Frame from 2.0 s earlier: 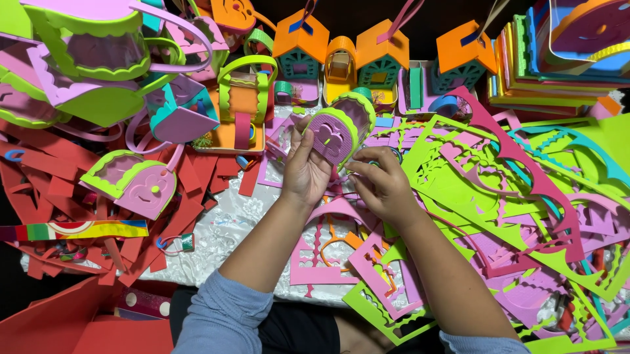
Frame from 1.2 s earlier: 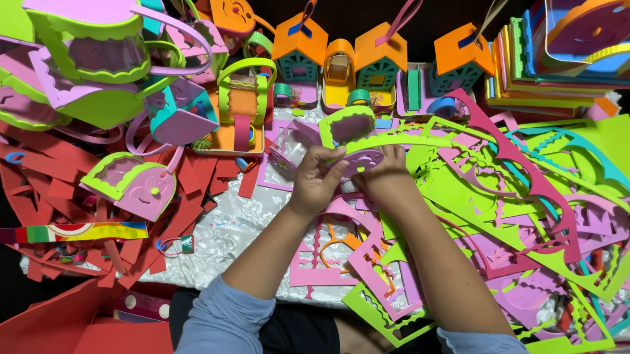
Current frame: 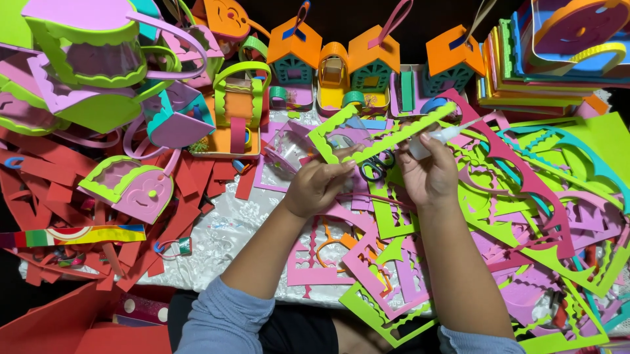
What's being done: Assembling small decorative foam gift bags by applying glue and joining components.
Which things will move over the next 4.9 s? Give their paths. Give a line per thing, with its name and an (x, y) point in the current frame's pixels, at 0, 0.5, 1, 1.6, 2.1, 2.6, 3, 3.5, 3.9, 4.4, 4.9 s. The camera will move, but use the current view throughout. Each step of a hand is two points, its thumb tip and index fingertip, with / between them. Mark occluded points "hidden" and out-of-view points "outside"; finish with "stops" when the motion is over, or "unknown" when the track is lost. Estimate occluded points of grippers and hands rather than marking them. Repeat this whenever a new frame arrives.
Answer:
small pink foam gift bag with green trim: (344, 143) (354, 144) (354, 151) (351, 142) (349, 139) (349, 137) (350, 138) (350, 138) (349, 138) (360, 156) (357, 153)
green scalloped foam strip: (399, 136) (419, 130) (403, 137) (355, 158) (377, 148) (378, 150) (378, 151) (378, 150) (376, 149) (365, 127) (365, 135)
white glue bottle: (433, 141) (461, 135) (445, 152) (418, 153) (439, 137) (407, 166) (404, 172) (402, 174) (404, 172) (436, 128) (412, 152)
left hand: (353, 173)/(358, 165) (359, 176)/(366, 152) (347, 161)/(343, 135) (336, 160)/(342, 147) (359, 166)/(358, 149) (363, 167)/(363, 151) (364, 167)/(363, 150) (363, 168)/(364, 151) (361, 167)/(362, 150) (357, 144)/(354, 127) (356, 152)/(352, 134)
right hand: (426, 139)/(425, 131) (452, 128)/(450, 117) (419, 155)/(420, 147) (395, 160)/(389, 147) (441, 144)/(450, 137) (410, 168)/(391, 155) (409, 176)/(391, 165) (405, 177)/(390, 167) (408, 175)/(392, 163) (445, 128)/(423, 117) (419, 151)/(401, 145)

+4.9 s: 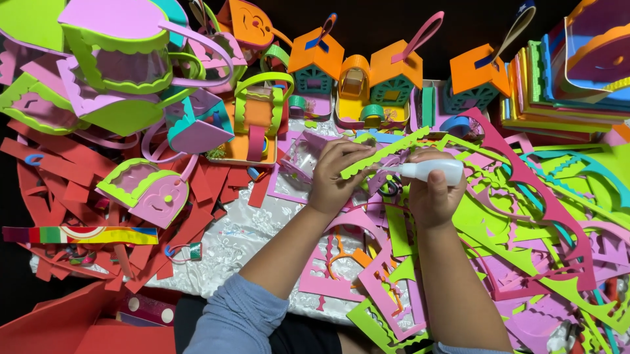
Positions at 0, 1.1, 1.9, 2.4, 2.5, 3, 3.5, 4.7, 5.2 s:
small pink foam gift bag with green trim: (376, 169) (373, 154) (375, 152) (377, 170) stops
white glue bottle: (433, 171) (413, 176) (415, 177) (423, 173) (422, 172) (440, 166) (447, 163) (458, 152) (471, 153)
right hand: (441, 171)/(422, 163) (416, 177)/(400, 167) (418, 179)/(403, 168) (426, 173)/(413, 164) (423, 172)/(412, 164) (438, 166)/(427, 159) (444, 160)/(432, 157) (453, 146)/(445, 148) (470, 148)/(460, 147)

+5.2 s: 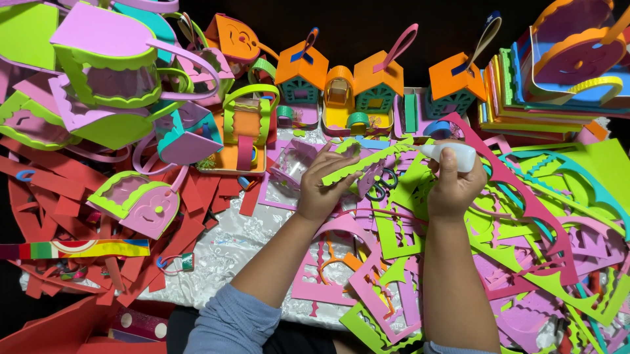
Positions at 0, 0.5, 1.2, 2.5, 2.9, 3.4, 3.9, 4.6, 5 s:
small pink foam gift bag with green trim: (364, 173) (363, 173) (364, 173) (364, 174) (362, 173) (360, 173) (358, 158) stops
white glue bottle: (451, 155) (459, 153) (462, 159) (431, 171) (422, 177) (404, 181) (399, 189) (392, 191) (401, 184)
right hand: (449, 151)/(441, 149) (456, 146)/(446, 145) (462, 154)/(453, 150) (429, 166)/(419, 162) (423, 174)/(411, 167) (403, 180)/(391, 173) (398, 191)/(387, 182) (389, 193)/(380, 184) (401, 184)/(390, 176)

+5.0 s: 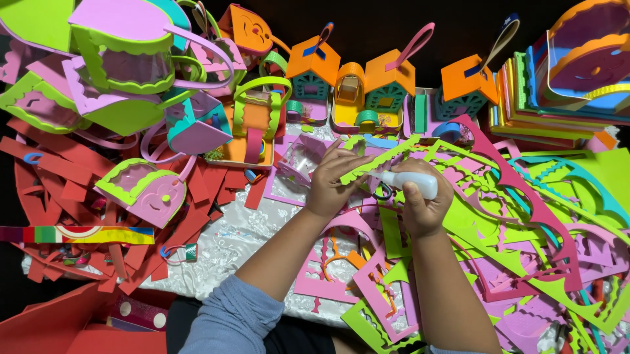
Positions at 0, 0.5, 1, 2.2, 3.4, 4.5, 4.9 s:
small pink foam gift bag with green trim: (368, 157) (370, 170) (372, 173) (368, 170) (362, 164) (361, 142) (363, 144)
green scalloped foam strip: (380, 159) (379, 159) (376, 159) (374, 157) (421, 142) stops
white glue bottle: (411, 183) (427, 176) (432, 167) (410, 160) stops
left hand: (367, 174)/(370, 157) (368, 173)/(369, 158) (368, 173)/(369, 156) (363, 170)/(360, 152) (375, 182)/(340, 159) (359, 180)/(354, 150) (358, 180)/(358, 151)
right hand: (411, 183)/(399, 175) (425, 177)/(415, 168) (429, 165)/(419, 162) (426, 149)/(443, 144) (429, 150)/(435, 143) (437, 141)/(436, 147) (438, 140)/(439, 150)

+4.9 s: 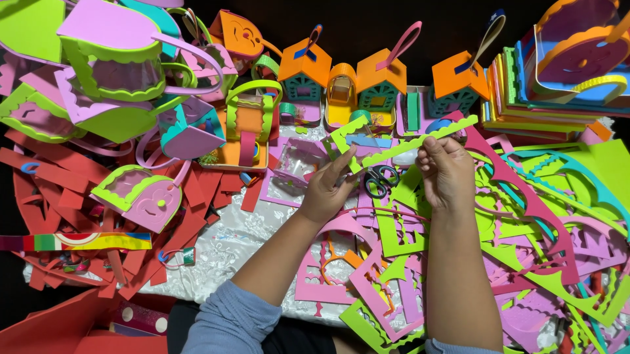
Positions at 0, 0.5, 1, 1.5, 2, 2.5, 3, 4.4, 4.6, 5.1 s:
small pink foam gift bag with green trim: (355, 144) (356, 144) (358, 146) (358, 146) (358, 148) (360, 153) (356, 150) (349, 157) (349, 158) (347, 165)
green scalloped foam strip: (413, 144) (412, 144) (410, 146) (411, 146) (407, 146) (395, 144) (372, 146) (361, 147) (360, 148) (367, 165)
left hand: (353, 180)/(350, 151) (357, 181)/(360, 155) (363, 179)/(368, 162) (362, 179)/(367, 165) (362, 175)/(362, 159) (360, 169)/(360, 152) (353, 166)/(349, 147) (345, 160)/(341, 143) (344, 159)/(343, 145) (339, 152)/(340, 147)
right hand: (429, 137)/(431, 147) (424, 138)/(427, 148) (421, 139)/(425, 149) (421, 139)/(427, 151) (415, 141)/(420, 153) (413, 147)/(402, 138) (388, 153)/(375, 147) (383, 163)/(369, 155) (387, 165)/(368, 156) (375, 170)/(366, 157)

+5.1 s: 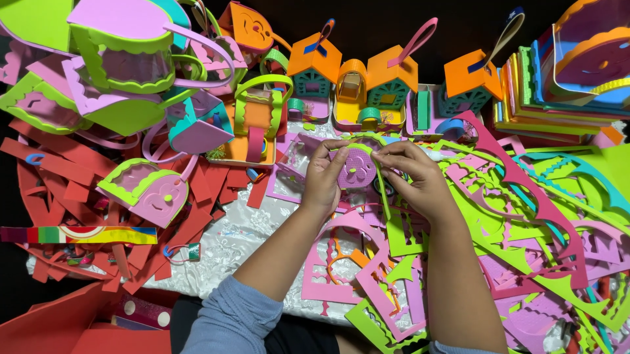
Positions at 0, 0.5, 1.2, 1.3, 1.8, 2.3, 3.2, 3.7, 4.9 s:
small pink foam gift bag with green trim: (356, 163) (355, 164) (353, 164) (353, 164) (355, 160) (356, 160) (354, 160) (355, 159) (370, 172)
green scalloped foam strip: (377, 163) (375, 165) (371, 168) (371, 168) (379, 162) (379, 161) (378, 160) (378, 159) (396, 173)
left hand: (348, 150)/(349, 144) (344, 149)/(346, 143) (338, 146)/(340, 142) (337, 146)/(340, 141) (352, 154)/(348, 137) (352, 154)/(347, 138) (350, 153)/(345, 137) (348, 152)/(344, 138) (367, 166)/(364, 146)
right hand: (385, 169)/(376, 156) (380, 170)/(375, 155) (373, 177)/(373, 163) (373, 175)/(373, 163) (381, 166)/(380, 149) (377, 168)/(380, 147) (377, 171)/(378, 145) (374, 175)/(378, 145) (366, 203)/(378, 134)

